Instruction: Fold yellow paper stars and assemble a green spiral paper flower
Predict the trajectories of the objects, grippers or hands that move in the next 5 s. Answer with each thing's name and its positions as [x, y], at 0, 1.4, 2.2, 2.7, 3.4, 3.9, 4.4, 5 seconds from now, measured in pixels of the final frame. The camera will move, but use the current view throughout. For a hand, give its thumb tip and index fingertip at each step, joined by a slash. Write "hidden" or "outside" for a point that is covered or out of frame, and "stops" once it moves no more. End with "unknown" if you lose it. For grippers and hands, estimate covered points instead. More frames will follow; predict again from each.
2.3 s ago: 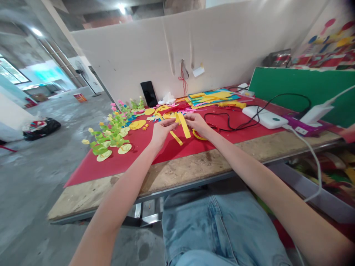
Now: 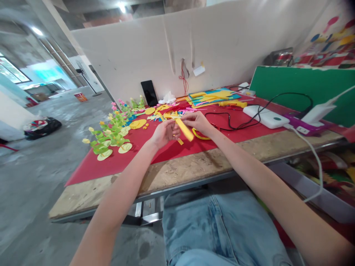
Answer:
yellow paper strip for a star: [184, 128] [170, 117] [173, 118] [168, 117] [189, 128] [181, 108] [178, 109] [174, 125]
left hand: [175, 121]/[175, 128] [176, 120]/[174, 121] [175, 120]/[174, 121] [179, 122]/[176, 120] [182, 126]/[180, 124] [179, 122]/[176, 121] [179, 123]/[176, 121] [176, 123]/[177, 120]

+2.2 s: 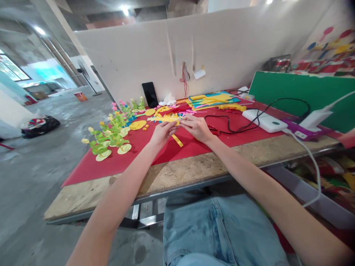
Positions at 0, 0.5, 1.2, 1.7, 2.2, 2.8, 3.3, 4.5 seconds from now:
yellow paper strip for a star: [173, 120] [168, 119] [189, 131] [182, 110] [179, 111] [174, 127] [174, 116] [172, 119]
left hand: [176, 122]/[175, 123] [180, 124]/[176, 122] [182, 128]/[180, 126] [179, 124]/[177, 123] [179, 125]/[177, 123] [177, 125]/[177, 122] [178, 123]/[178, 122] [175, 121]/[174, 122]
right hand: [180, 125]/[177, 125] [180, 124]/[182, 129] [184, 125]/[185, 127] [182, 120]/[183, 124] [182, 123]/[180, 122] stops

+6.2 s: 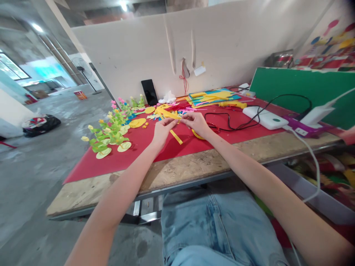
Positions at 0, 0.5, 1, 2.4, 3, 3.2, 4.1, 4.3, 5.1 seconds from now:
yellow paper strip for a star: [174, 116] [171, 119] [171, 117] [174, 117] [174, 118] [175, 118] [183, 112] [181, 112] [179, 115]
right hand: [179, 121]/[181, 121] [179, 122]/[180, 121] [180, 123]/[179, 123] [179, 124]/[181, 130] [180, 125]/[181, 130] [181, 126]/[182, 132] [182, 118]/[182, 123] [183, 118]/[182, 118] [182, 119]/[180, 118]

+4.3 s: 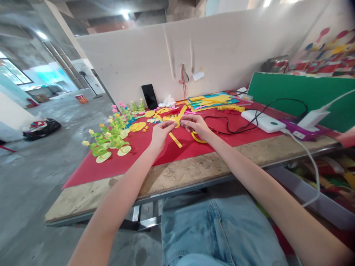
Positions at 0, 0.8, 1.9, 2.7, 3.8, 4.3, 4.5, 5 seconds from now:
yellow paper strip for a star: [180, 116] [178, 119] [178, 119] [174, 121] [174, 121] [175, 122] [178, 122] [179, 121]

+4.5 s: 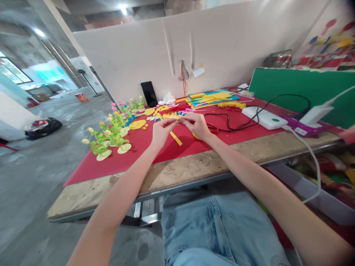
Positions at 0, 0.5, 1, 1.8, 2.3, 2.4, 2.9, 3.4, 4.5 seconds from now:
left hand: [178, 123]/[177, 120] [178, 123]/[176, 120] [179, 124]/[176, 121] [178, 122]/[178, 121] [178, 122]/[176, 119] [177, 122]/[175, 118] [178, 123]/[178, 127] [176, 122]/[176, 130] [178, 124]/[176, 131]

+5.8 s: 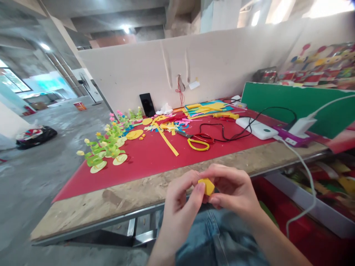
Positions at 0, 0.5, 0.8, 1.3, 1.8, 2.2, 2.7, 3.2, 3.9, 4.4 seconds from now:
yellow paper strip for a star: [206, 186] [199, 166] [184, 149] stops
left hand: [205, 181]/[210, 203] [197, 164]/[196, 177] [184, 147]/[182, 155] [180, 152]/[180, 152] [178, 153]/[179, 151] [180, 153]/[180, 152] [177, 149]/[179, 148] [179, 149]/[180, 148] stops
right hand: [208, 200]/[202, 175] [199, 175]/[193, 161] [183, 156]/[181, 147] [181, 156]/[179, 149] [182, 156]/[180, 149] stops

